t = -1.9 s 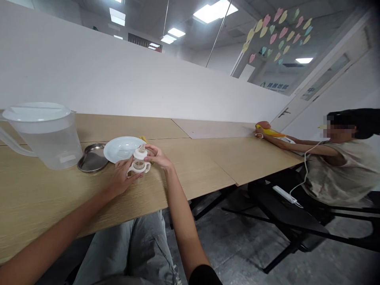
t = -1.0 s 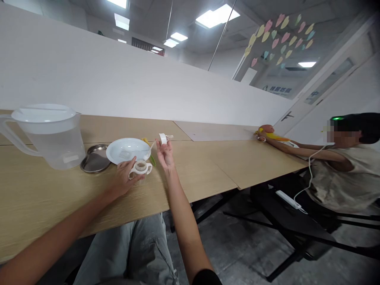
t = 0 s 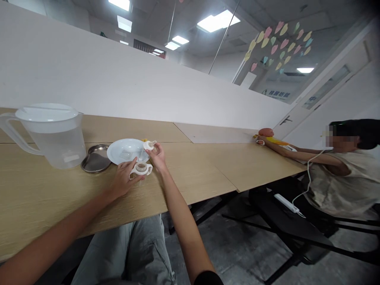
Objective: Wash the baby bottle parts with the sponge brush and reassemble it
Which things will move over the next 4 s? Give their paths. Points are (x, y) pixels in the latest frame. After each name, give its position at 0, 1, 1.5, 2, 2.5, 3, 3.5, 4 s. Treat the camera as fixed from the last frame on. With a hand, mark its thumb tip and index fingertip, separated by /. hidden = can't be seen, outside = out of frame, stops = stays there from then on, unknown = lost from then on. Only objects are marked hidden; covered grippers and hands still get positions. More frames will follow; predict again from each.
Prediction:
white bottle screw collar: (147, 146) (142, 153) (147, 147) (148, 148) (149, 148) (148, 148) (143, 155) (143, 157)
clear silicone bottle nipple: (153, 143) (147, 151) (153, 145) (153, 148) (154, 147) (149, 148) hidden hidden
thin bottle straw with white weight: (137, 151) (130, 154) hidden hidden hidden hidden hidden hidden
right hand: (146, 150)/(154, 143) (139, 155)/(146, 151) (145, 149)/(151, 144) (144, 151)/(149, 147) (147, 150)/(153, 147) (149, 155)/(147, 140) (140, 155)/(142, 152) (142, 157)/(140, 155)

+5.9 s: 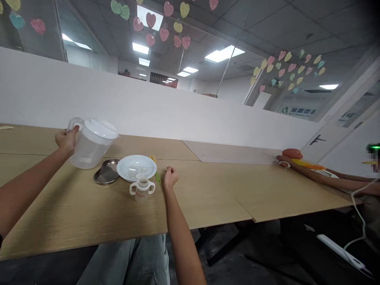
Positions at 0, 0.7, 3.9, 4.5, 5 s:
clear plastic water pitcher: (94, 150) (115, 149) (83, 149) stops
right hand: (170, 168)/(166, 169) (169, 169)/(166, 170) (155, 174)/(156, 176) stops

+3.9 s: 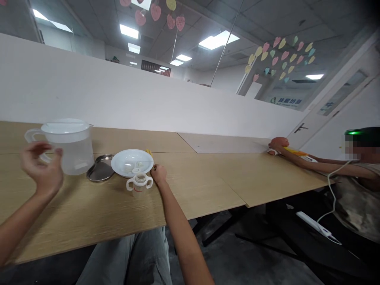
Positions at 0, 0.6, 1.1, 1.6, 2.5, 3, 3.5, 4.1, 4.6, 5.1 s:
yellow sponge brush with green handle: (151, 158) (151, 158) (151, 158) (151, 158) (158, 153) (146, 146) (150, 147) (146, 150) stops
thin bottle straw with white weight: hidden hidden hidden (134, 157) (135, 140) (135, 142) (136, 137) (137, 143) (135, 137) (137, 142)
left hand: (102, 148)/(99, 147) (132, 167)/(132, 165) (135, 165)/(133, 167) (133, 158)/(133, 159) (140, 145)/(135, 145) (139, 143)/(138, 143) (135, 140)/(136, 141) (140, 143)/(140, 147) (137, 138)/(135, 138) (139, 142)/(138, 144)
right hand: (152, 167)/(153, 169) (153, 166)/(154, 167) (153, 166)/(154, 167) (154, 165)/(154, 167) (162, 161)/(160, 162) (154, 161)/(154, 155) stops

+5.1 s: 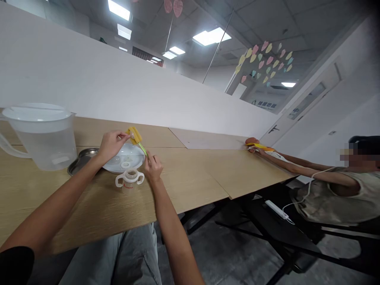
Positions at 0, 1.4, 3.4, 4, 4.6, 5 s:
thin bottle straw with white weight: (127, 135) (128, 138) hidden (87, 164) stops
clear plastic bottle cap: (116, 161) (116, 161) (116, 161) (118, 160) (120, 124) (129, 135)
right hand: (147, 156)/(146, 151) (146, 157)/(145, 151) (146, 157)/(146, 152) (146, 157)/(145, 151) (145, 159)/(142, 154) (141, 159)/(141, 156)

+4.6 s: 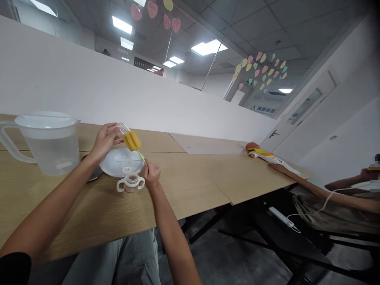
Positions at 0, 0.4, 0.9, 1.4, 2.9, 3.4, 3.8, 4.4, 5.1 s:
yellow sponge brush with green handle: (137, 150) (138, 153) (139, 155) (138, 159) (143, 150) stops
clear silicone bottle nipple: hidden hidden hidden hidden hidden hidden hidden (128, 160) (124, 152)
clear plastic bottle cap: (122, 131) (131, 141) (131, 147) (127, 150) (98, 156) (99, 158) (98, 158) stops
left hand: (120, 128)/(119, 125) (132, 142)/(131, 135) (132, 149)/(131, 137) (129, 153)/(125, 146) (95, 157)/(100, 154) (100, 160)/(106, 154) (112, 155)/(115, 152) (127, 164)/(130, 162) (122, 158)/(127, 151)
right hand: (146, 164)/(143, 159) (141, 164)/(141, 161) (141, 165)/(143, 166) (141, 166)/(142, 168) (146, 161)/(145, 166) stops

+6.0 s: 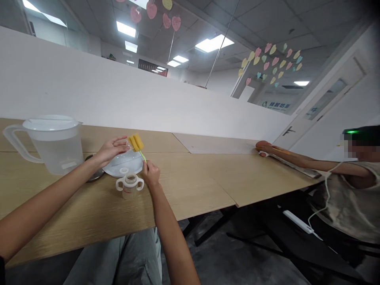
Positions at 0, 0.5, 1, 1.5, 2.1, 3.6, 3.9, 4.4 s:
clear silicone bottle nipple: (128, 144) (126, 142) (116, 139) (93, 163) (91, 167) hidden hidden hidden
left hand: (130, 148)/(128, 137) (128, 141)/(123, 137) (116, 135)/(111, 139) (95, 163)/(92, 159) (92, 170)/(93, 166) (101, 169)/(100, 171) (102, 170)/(100, 172) (116, 169)/(121, 168)

